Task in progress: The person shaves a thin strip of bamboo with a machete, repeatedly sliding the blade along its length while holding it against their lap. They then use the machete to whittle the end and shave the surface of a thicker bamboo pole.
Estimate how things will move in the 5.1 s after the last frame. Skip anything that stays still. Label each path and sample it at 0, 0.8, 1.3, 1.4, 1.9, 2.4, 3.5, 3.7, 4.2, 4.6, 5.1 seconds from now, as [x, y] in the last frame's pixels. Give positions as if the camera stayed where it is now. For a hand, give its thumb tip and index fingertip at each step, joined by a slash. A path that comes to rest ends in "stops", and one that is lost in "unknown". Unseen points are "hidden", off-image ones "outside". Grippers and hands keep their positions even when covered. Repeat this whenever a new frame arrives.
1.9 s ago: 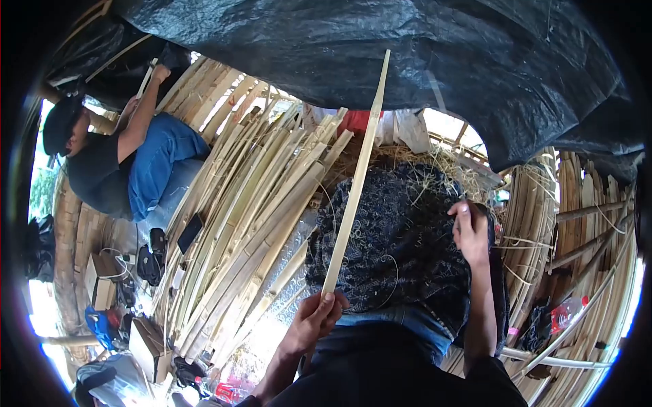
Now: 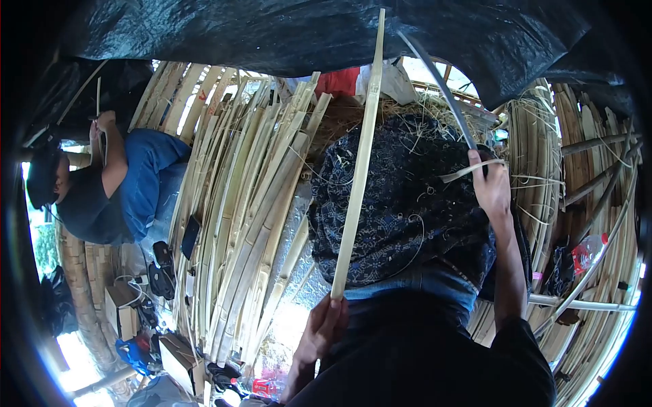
dark steel machete: [455, 110] [313, 251] [364, 132] [329, 186] [387, 119] [318, 202] [360, 162] [349, 164] [340, 179] [344, 197] [390, 106]
long pale bamboo strip: [362, 168] [373, 151] [363, 148] [363, 143] [352, 148] [371, 130] [369, 134] [365, 132] [366, 128] [385, 128] [385, 139]
left hand: [342, 307]/[340, 298] [357, 271]/[354, 260] [346, 275]/[349, 275] [341, 262]/[353, 266] [342, 280]/[342, 284] [350, 261]/[357, 264] [344, 274]/[348, 284] [348, 272]/[345, 271] [348, 267]/[349, 272] [353, 268]/[356, 278] [350, 273]/[353, 285]
right hand: [470, 153]/[476, 160] [362, 262]/[382, 240] [410, 187]/[416, 197] [381, 221]/[396, 219] [412, 166]/[428, 163] [373, 235]/[390, 225] [414, 185]/[425, 178] [404, 192]/[416, 177] [390, 212]/[407, 196] [398, 203]/[415, 187] [420, 162]/[432, 163]

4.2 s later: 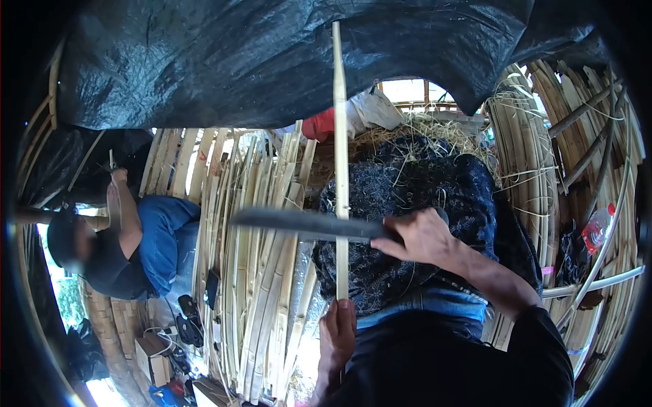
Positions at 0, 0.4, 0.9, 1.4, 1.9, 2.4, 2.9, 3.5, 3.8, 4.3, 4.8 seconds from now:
dark steel machete: [326, 226] [332, 241] [360, 147] [328, 246] [331, 199] [349, 181] [346, 196] [352, 181] [354, 171] [354, 212] [358, 189]
long pale bamboo strip: [342, 173] [360, 169] [363, 178] [367, 169] [357, 171] [361, 166] [363, 161] [365, 167] [363, 168] [363, 168] [371, 167]
left hand: [346, 302]/[350, 306] [351, 302]/[358, 310] [350, 306]/[357, 316] [352, 303]/[358, 313] [354, 301]/[359, 308] [355, 304]/[359, 313] [355, 302]/[357, 310] [354, 305]/[359, 314] [356, 311]/[358, 320] [351, 309]/[357, 319] [358, 317]/[358, 321]
right hand: [376, 247]/[392, 228] [381, 238]/[399, 218] [396, 194]/[412, 190] [374, 250]/[391, 232] [380, 228]/[400, 212] [399, 203]/[416, 191] [397, 211]/[414, 196] [398, 205]/[413, 189] [400, 201]/[414, 185] [404, 216]/[413, 194] [408, 188]/[424, 177]

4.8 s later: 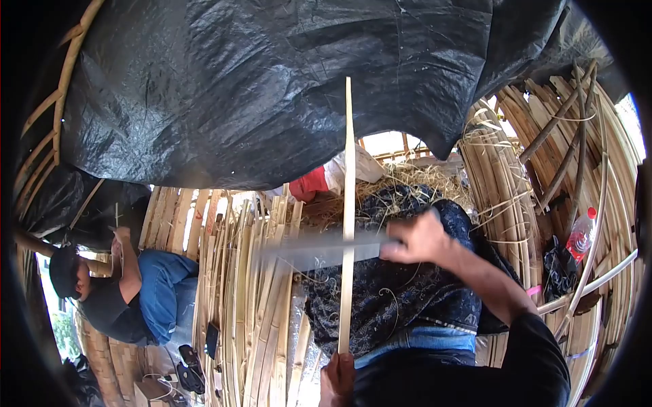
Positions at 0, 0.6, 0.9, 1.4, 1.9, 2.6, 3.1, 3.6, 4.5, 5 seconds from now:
dark steel machete: [338, 247] [324, 247] [329, 227] [330, 256] [332, 229] [345, 241] [349, 267] [349, 227] [327, 229] [336, 246]
long pale bamboo strip: [348, 226] [344, 224] [347, 227] [349, 224] [351, 228] [359, 231] [356, 231] [348, 233] [343, 219] [344, 259]
left hand: [347, 359]/[348, 362] [340, 349]/[349, 362] [344, 353]/[350, 363] [341, 353]/[349, 363] [344, 352]/[352, 362] [349, 353]/[354, 364] [348, 353]/[351, 365] [340, 351]/[346, 362] [335, 352]/[343, 356] [338, 365]/[346, 374]
right hand: [382, 242]/[398, 229] [371, 268]/[386, 248] [373, 250]/[393, 233] [374, 256]/[392, 237] [376, 252]/[395, 232] [386, 256]/[403, 235] [391, 248]/[407, 227] [385, 243]/[399, 233] [376, 247]/[388, 231] [367, 259]/[384, 248]

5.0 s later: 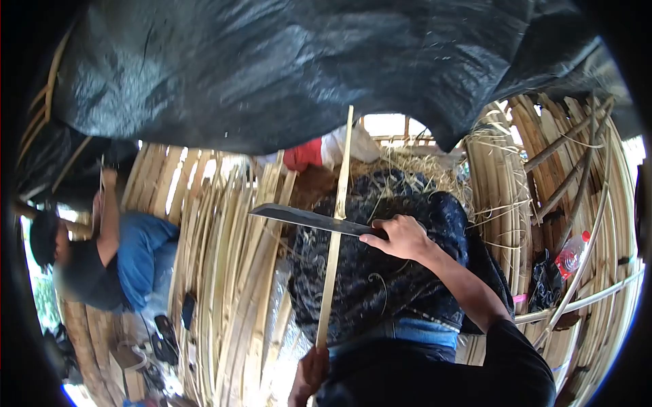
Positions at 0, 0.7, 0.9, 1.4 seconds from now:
dark steel machete: [330, 224] [325, 248] [322, 248] [313, 244]
long pale bamboo strip: [335, 238] [328, 268] stops
left hand: [319, 349]/[327, 359] [323, 298]/[328, 315] [322, 299]/[330, 315] [326, 301]/[329, 306]
right hand: [362, 242]/[379, 233] [353, 264]/[372, 252] [353, 263]/[371, 252] [347, 261]/[363, 252]

